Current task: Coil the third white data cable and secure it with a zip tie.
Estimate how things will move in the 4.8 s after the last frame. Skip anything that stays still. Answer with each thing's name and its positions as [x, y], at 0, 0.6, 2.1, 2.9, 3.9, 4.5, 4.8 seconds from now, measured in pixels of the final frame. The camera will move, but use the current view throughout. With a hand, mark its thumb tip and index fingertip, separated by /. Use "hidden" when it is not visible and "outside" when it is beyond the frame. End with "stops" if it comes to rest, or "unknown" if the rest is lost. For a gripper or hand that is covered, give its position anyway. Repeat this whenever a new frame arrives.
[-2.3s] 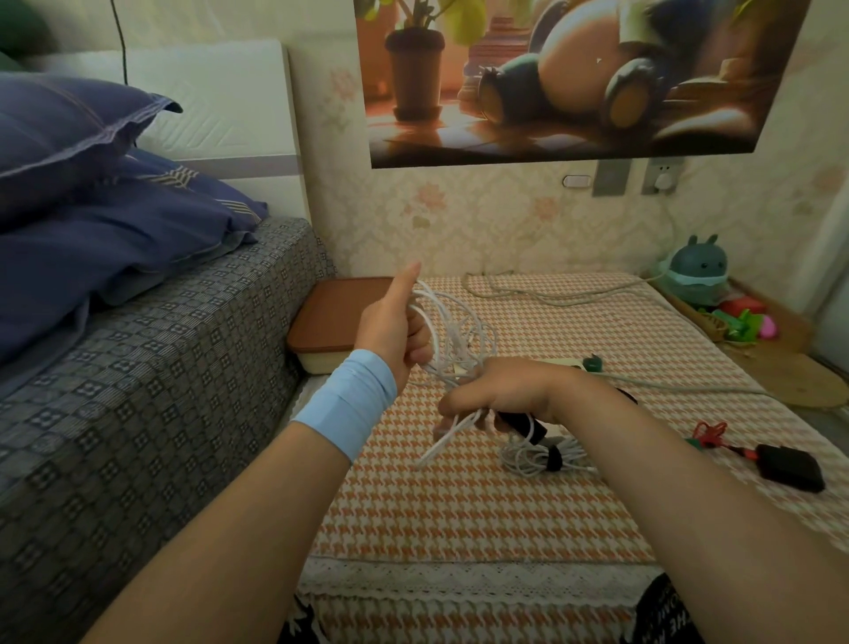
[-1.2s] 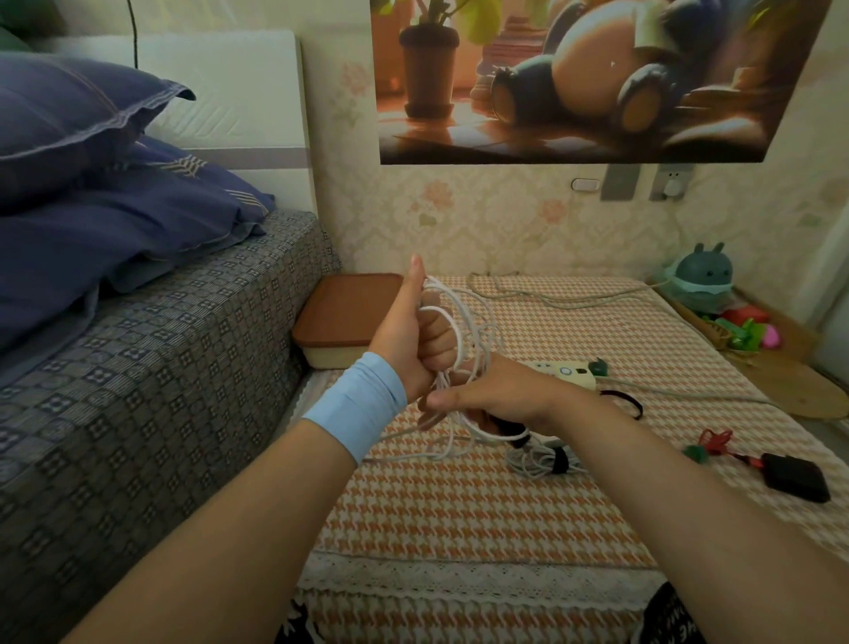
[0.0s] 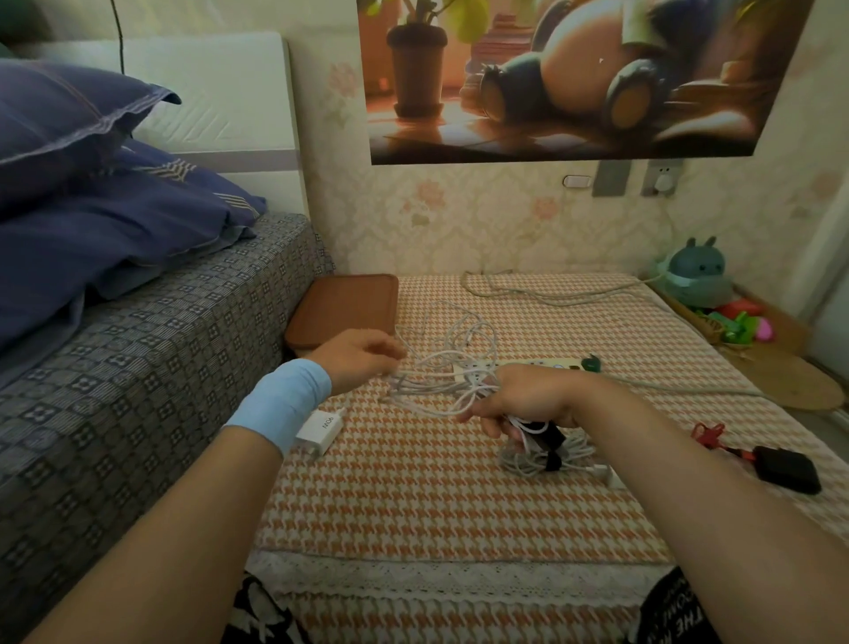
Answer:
white cable with black plug: [458, 385] [473, 374] [459, 377] [464, 407] [464, 336] [442, 354] [437, 353]
left hand: [401, 354]/[407, 357] [471, 400]/[464, 413] [446, 361]/[434, 386] [464, 385]/[455, 386] [450, 328]/[439, 350] [478, 366]/[469, 344] [475, 364]/[470, 351]
right hand: [467, 408]/[476, 432] [468, 392]/[481, 399] [476, 355]/[460, 360] [433, 371]/[426, 351] [461, 352]/[471, 367] [447, 377]/[447, 400] [435, 388]/[430, 393]

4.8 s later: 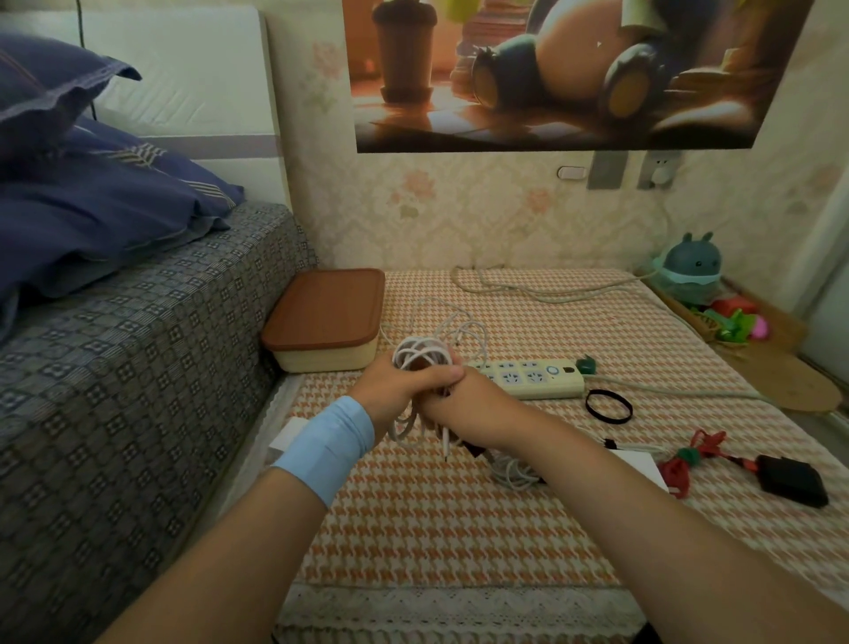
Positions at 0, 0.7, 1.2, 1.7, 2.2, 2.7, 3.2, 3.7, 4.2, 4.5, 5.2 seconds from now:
white cable with black plug: [422, 359] [441, 393] [455, 393] [456, 399] [472, 406] [486, 392] [522, 380] [513, 358] [503, 349] [461, 347] [421, 380]
green velcro tie: [585, 365] [585, 365] [585, 365] [585, 365] [585, 365] [585, 365] hidden hidden hidden [516, 334] [458, 382]
left hand: [464, 372]/[458, 356] [466, 413]/[460, 325] [480, 432]/[470, 382] [490, 421]/[486, 424] [478, 398]/[474, 396] [509, 414]/[480, 418] [531, 400]/[511, 412] [530, 369]/[520, 379] [521, 357]/[518, 367] [484, 354]/[488, 355] [441, 391]/[443, 392]
right hand: [419, 397]/[414, 403] [425, 353]/[441, 374] [451, 334]/[486, 372] [448, 353]/[449, 378] [478, 355]/[502, 376] [489, 341]/[489, 367] [523, 334]/[515, 356] [598, 365]/[576, 354] [568, 337]/[556, 334] [514, 344]/[509, 328] [471, 386]/[463, 391]

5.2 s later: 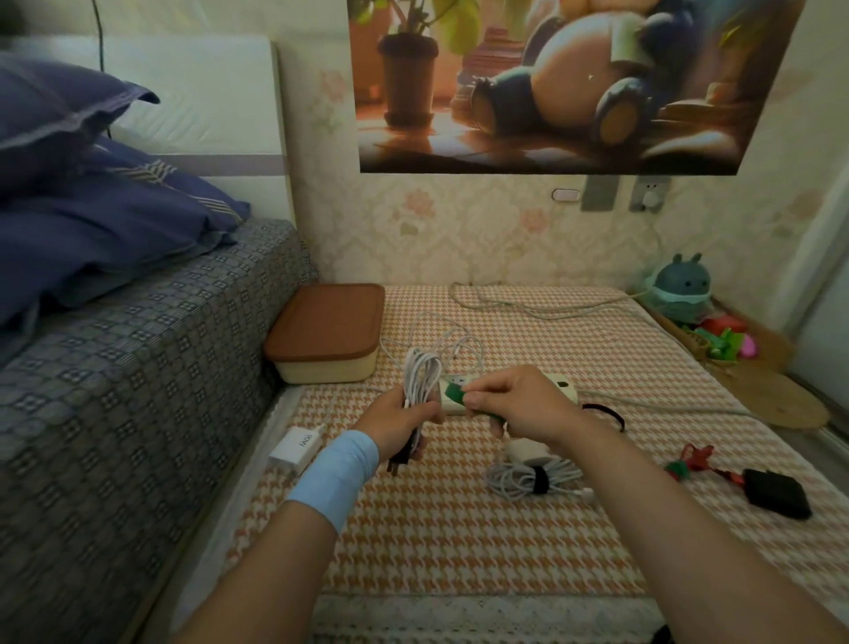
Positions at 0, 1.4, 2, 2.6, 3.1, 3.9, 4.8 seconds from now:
white cable with black plug: [419, 392] [447, 375] [468, 402] [478, 425] [486, 434] [438, 443] [413, 438]
green velcro tie: [455, 393] [433, 380] [443, 399] [454, 413] [460, 420] [445, 419] [407, 395]
left hand: [439, 402]/[440, 404] [428, 355]/[452, 406] [456, 391]/[450, 411] [466, 416]/[436, 434] [468, 419]/[445, 439] [440, 400]/[428, 434] [423, 394]/[424, 420]
right hand: [467, 398]/[460, 402] [443, 383]/[463, 408] [465, 427]/[464, 429] [473, 397]/[464, 428] [479, 420]/[470, 429] [453, 388]/[454, 398] [423, 420]/[421, 424]

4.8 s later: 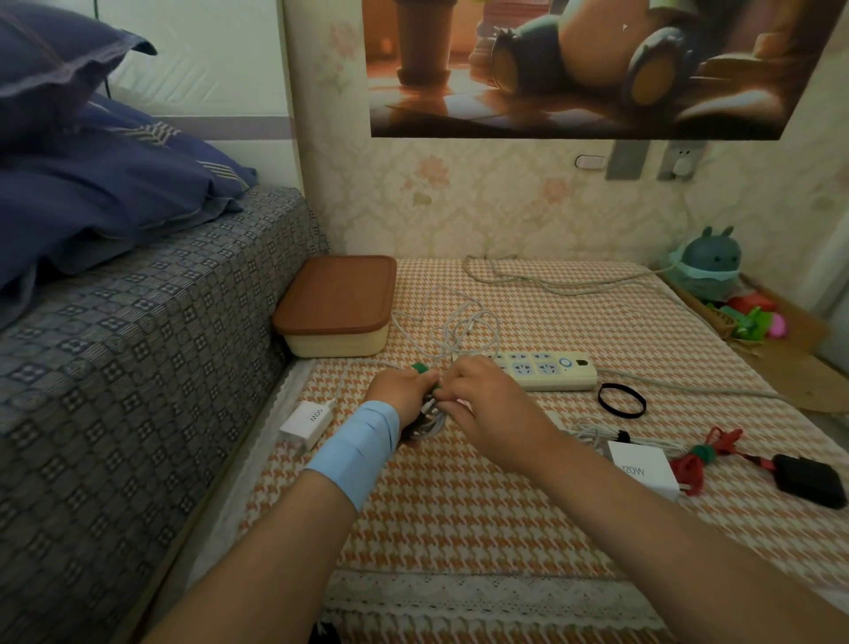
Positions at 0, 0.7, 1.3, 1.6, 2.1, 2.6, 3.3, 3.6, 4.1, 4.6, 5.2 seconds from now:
white cable with black plug: [427, 416] [454, 433] [443, 416] [440, 418] [445, 415] [479, 389] [482, 395] [450, 432] [435, 444] [409, 453] [389, 466]
green velcro tie: [422, 370] [469, 396] [459, 403] [461, 401] [472, 394] [457, 398] [447, 427] [443, 438] [443, 443] [415, 462] [403, 469]
white 90W charger with cable: [306, 424] [306, 424] [306, 424] [306, 424] [306, 424] [306, 424] [306, 424] [306, 424] [306, 424] [314, 415] [322, 407]
left hand: [438, 370]/[438, 397] [474, 397]/[443, 419] [454, 393]/[442, 408] [457, 393]/[448, 403] [472, 390]/[476, 393] [458, 386]/[464, 378] [466, 398]/[463, 401] [441, 424]/[445, 429] [438, 421]/[438, 417] [393, 455]/[402, 442] [336, 423]/[336, 386]
right hand: [438, 397]/[435, 401] [468, 423]/[470, 409] [456, 412]/[464, 404] [461, 404]/[470, 398] [475, 377]/[483, 378] [470, 395]/[465, 355] [459, 404]/[467, 388] [445, 435]/[440, 415] [441, 444]/[448, 436] [408, 449]/[412, 454] [371, 433]/[376, 421]

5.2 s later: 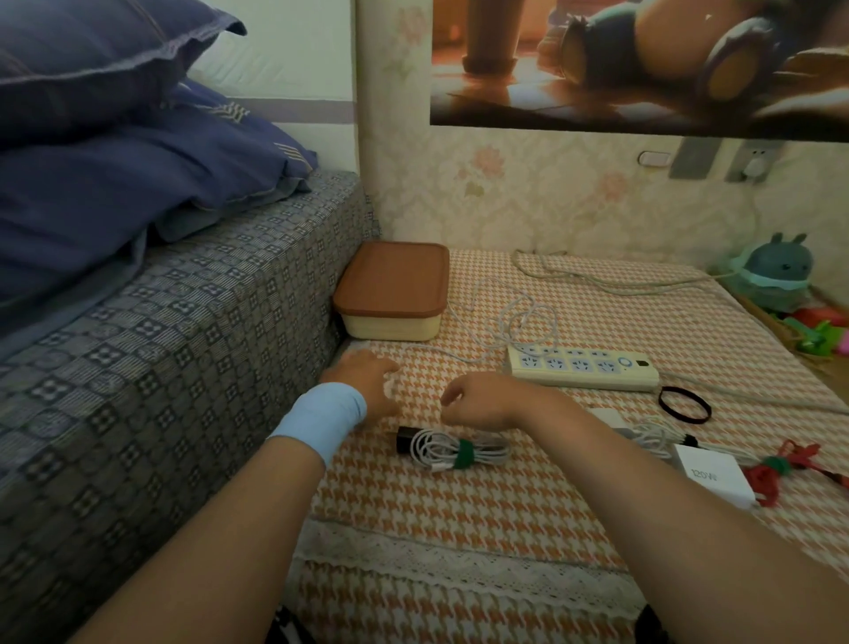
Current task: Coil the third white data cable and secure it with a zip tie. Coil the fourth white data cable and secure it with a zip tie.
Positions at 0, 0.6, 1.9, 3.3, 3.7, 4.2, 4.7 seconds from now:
white cable with black plug: [451, 449] [425, 444] [399, 440] [400, 445] [363, 418] stops
white 90W charger with cable: [390, 385] [386, 358] [485, 387] [494, 378] [494, 378] [481, 387] [514, 410]
white 120W charger with bundled cable: [703, 470] [703, 470] [703, 470] [488, 471] [413, 436] [386, 451] [392, 407]
small white charger with bundled cable: [609, 420] [609, 420] [609, 420] [609, 420] [609, 420] [609, 420] [703, 444]
left hand: [398, 403]/[396, 367] [397, 372]/[393, 349] [409, 406]/[415, 379] [418, 431]/[414, 404] [377, 397]/[392, 381] [417, 458]/[424, 390] [491, 391]/[506, 358]
right hand: [436, 414]/[437, 404] [404, 447]/[440, 450] [495, 389]/[486, 368] [454, 394]/[493, 413] [432, 391]/[451, 400] [508, 394]/[490, 387] [601, 417]/[588, 425]

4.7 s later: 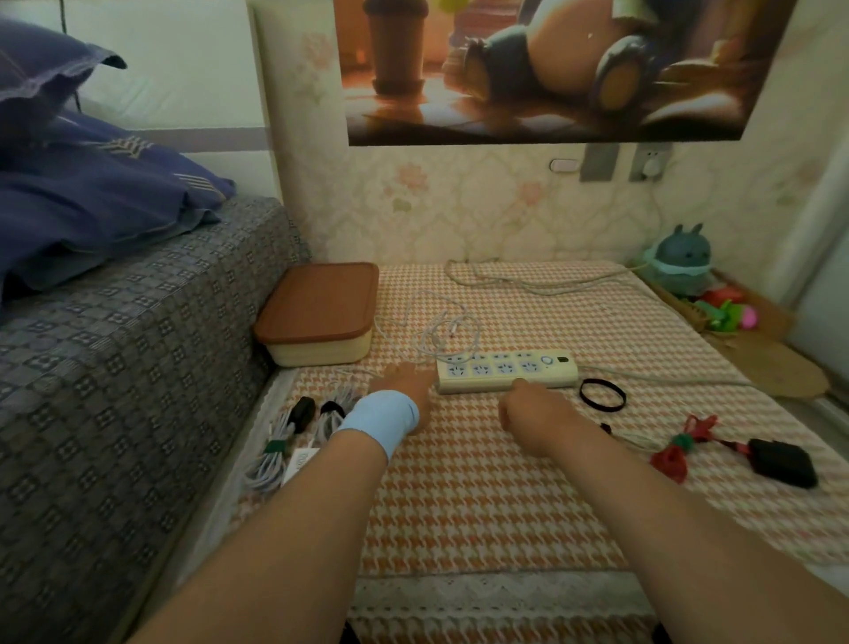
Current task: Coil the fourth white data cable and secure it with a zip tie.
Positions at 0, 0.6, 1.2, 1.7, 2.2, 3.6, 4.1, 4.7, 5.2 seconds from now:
white 90W charger with cable: [429, 425] [472, 450] [475, 499] [466, 498] [457, 493] [430, 459] [424, 454] [407, 465] [387, 477]
white 120W charger with bundled cable: [318, 436] [323, 461] [328, 488] hidden hidden [322, 488] stops
small white charger with bundled cable: [613, 433] [565, 407] [565, 407] [565, 407] [565, 407] [565, 407] [565, 407] [565, 407] hidden
left hand: [417, 406]/[432, 371] [466, 461]/[472, 420] [371, 413]/[362, 407] [411, 388]/[395, 387] [435, 339]/[447, 352] [405, 332]/[420, 330] [385, 342]/[409, 290] [359, 287]/[369, 322] [306, 268]/[319, 296]
right hand: [524, 418]/[513, 428] [468, 414]/[446, 410] [451, 474]/[476, 463] [451, 420]/[455, 440] [447, 400]/[441, 413] [487, 377]/[499, 395] [456, 383]/[465, 395] [478, 294]/[480, 339] [429, 356]/[467, 418]

